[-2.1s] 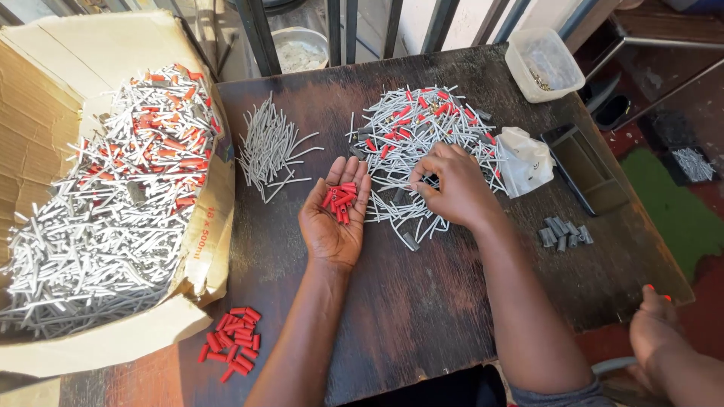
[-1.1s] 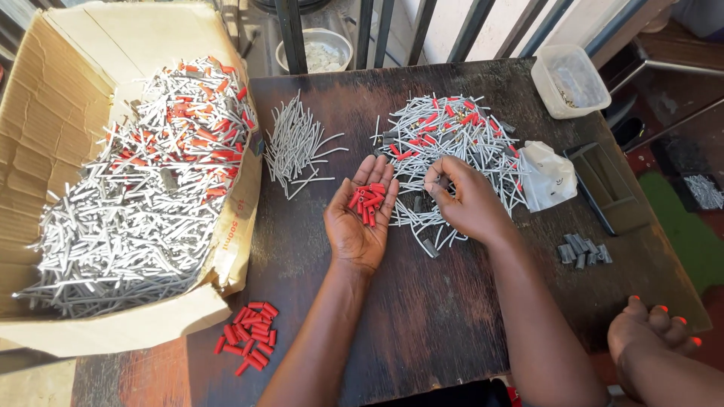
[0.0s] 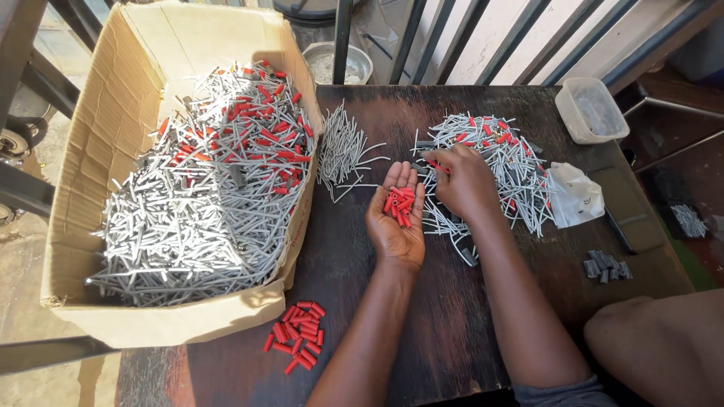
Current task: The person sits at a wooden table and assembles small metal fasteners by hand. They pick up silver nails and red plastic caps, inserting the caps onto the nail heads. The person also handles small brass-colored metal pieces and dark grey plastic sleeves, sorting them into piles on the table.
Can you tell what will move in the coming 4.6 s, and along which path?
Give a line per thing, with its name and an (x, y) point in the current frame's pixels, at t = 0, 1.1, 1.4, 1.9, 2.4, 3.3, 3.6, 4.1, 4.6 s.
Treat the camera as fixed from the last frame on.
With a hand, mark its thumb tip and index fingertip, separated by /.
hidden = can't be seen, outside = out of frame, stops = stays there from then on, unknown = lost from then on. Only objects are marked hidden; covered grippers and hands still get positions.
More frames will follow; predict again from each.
handful of red plastic caps: (398, 205) (393, 206) (399, 208) (416, 214) (417, 209) (401, 198) (412, 200) (413, 207) (370, 266)
single red plastic cap: hidden hidden (459, 176) (444, 239) (444, 239) hidden hidden hidden hidden
left hand: (381, 188)/(396, 167) (377, 183)/(390, 181) (392, 182)/(406, 175) (416, 184)/(432, 183) (419, 185)/(428, 184) (387, 174)/(409, 160) (398, 177)/(419, 165) (408, 182)/(422, 167) (356, 224)/(375, 251)
right hand: (437, 172)/(428, 158) (417, 181)/(417, 173) (439, 171)/(440, 162) (459, 176)/(456, 159) (445, 179)/(456, 174) (455, 284)/(473, 293) (436, 169)/(431, 169) (526, 180)/(472, 154) (491, 242)/(492, 230)

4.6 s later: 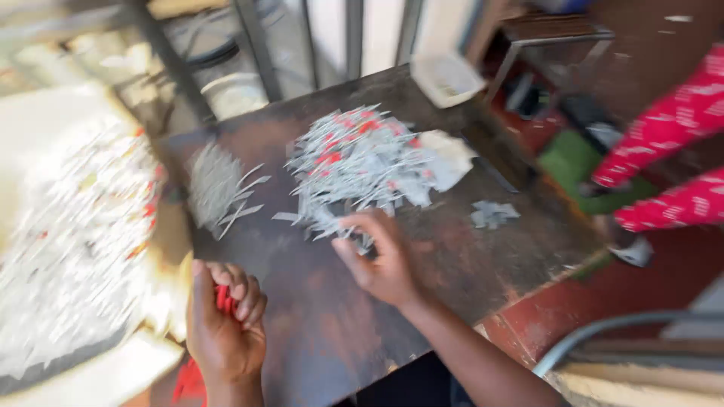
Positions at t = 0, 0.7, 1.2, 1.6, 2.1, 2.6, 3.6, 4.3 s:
handful of red plastic caps: (224, 300) (218, 366) hidden hidden hidden hidden hidden hidden
pile of red plastic caps: (189, 382) (190, 381) (191, 379) (194, 390) (190, 394) (191, 400) (201, 377) (197, 383)
left hand: (200, 265)/(225, 284) (232, 346)/(219, 355) (217, 382)/(164, 383) outside/(118, 392) (178, 396)/(170, 377) outside/(161, 366) (234, 370)/(161, 366) (245, 378)/(142, 390)
right hand: (340, 241)/(342, 228) (304, 335)/(297, 326) (224, 397)/(208, 314) outside/(177, 356) outside/(178, 370) outside/(175, 372) (316, 356)/(295, 317) (403, 190)/(402, 182)

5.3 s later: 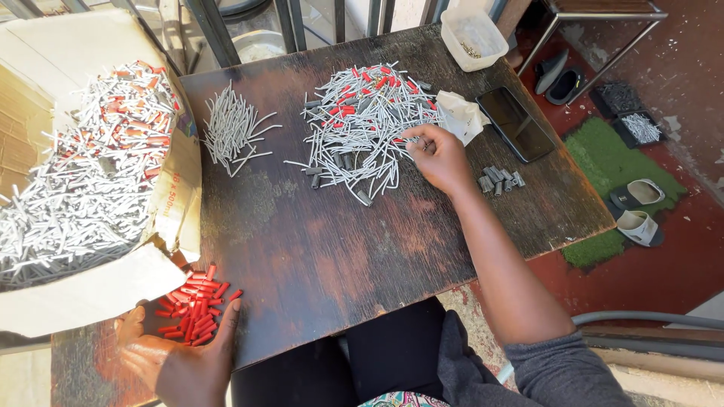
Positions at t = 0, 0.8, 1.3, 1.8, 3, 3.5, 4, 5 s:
clear plastic tub of brass pieces: (473, 38) (473, 38) (473, 38) (473, 38) (560, 133) (531, 220) (541, 218) (541, 218)
right hand: (409, 148)/(403, 138) (426, 144)/(423, 133) (405, 150)/(405, 152) (398, 147)/(397, 148) (581, 182)/(574, 179) (547, 277)/(551, 271) (548, 206)/(517, 198) (400, 189)/(404, 179)

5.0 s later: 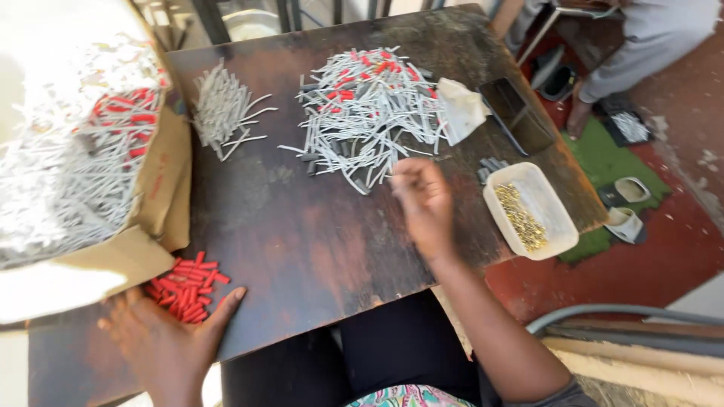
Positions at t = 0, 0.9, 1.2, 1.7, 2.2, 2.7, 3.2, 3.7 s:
few dark grey plastic sleeves: hidden hidden hidden hidden hidden (341, 148) (389, 172) (380, 170)
left hand: (241, 298)/(128, 285) (223, 293)/(128, 285) (226, 288)/(131, 284) (222, 289)/(128, 280) stops
right hand: (391, 181)/(395, 170) (409, 133)/(414, 126) (414, 128)/(416, 126) (441, 107)/(429, 95) (405, 124)/(394, 116) (331, 152)/(346, 147) (372, 155)/(373, 147) (367, 151)/(367, 152)

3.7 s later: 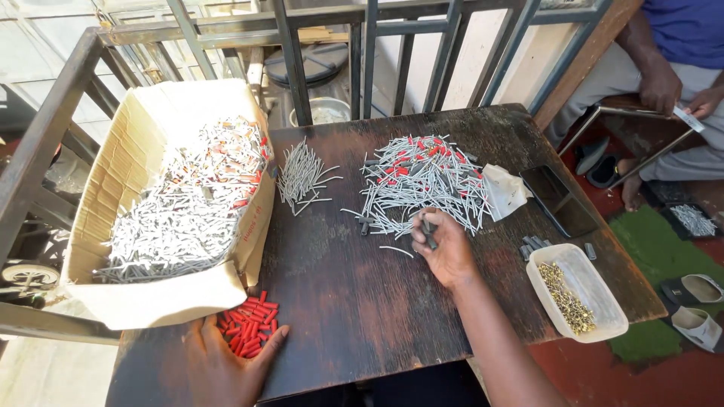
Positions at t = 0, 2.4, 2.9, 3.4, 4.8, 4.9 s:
clear plastic tub of brass pieces: (576, 293) (576, 293) (576, 293) (576, 293) (466, 273) (441, 282)
single grey plastic sleeve: (589, 251) (589, 251) (566, 246) hidden hidden hidden
right hand: (419, 216)/(418, 217) (513, 248)/(512, 246) (549, 241)/(554, 237) (506, 241)/(523, 223) (468, 317)/(476, 314) (450, 329)/(464, 325)

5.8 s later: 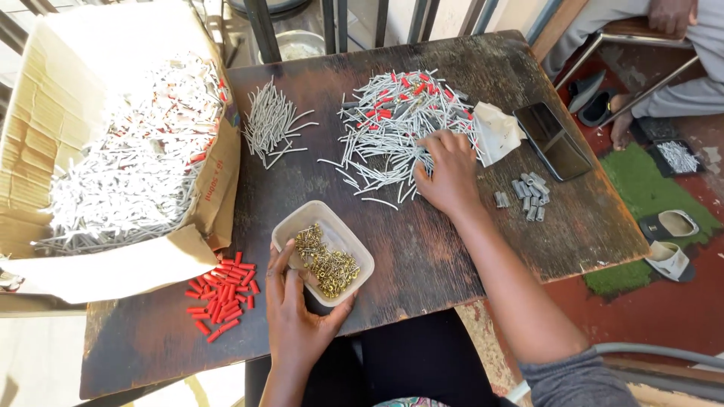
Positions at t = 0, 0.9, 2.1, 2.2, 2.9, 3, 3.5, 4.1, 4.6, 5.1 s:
left hand: (351, 289)/(314, 284) (349, 289)/(313, 285) (349, 290)/(313, 283) (350, 290)/(313, 283) (349, 292)/(310, 286) (349, 292)/(312, 286) (349, 292)/(313, 285) (350, 291)/(312, 284) (349, 291)/(313, 284) (364, 290)/(310, 256)
right hand: (421, 164)/(420, 146) (387, 166)/(387, 167) (388, 172)/(386, 169) (387, 171)/(387, 165) (391, 161)/(391, 160) (394, 162)/(390, 159) (387, 147)/(388, 145) (380, 155)/(382, 150) (413, 133)/(414, 132) (388, 198)/(379, 196)

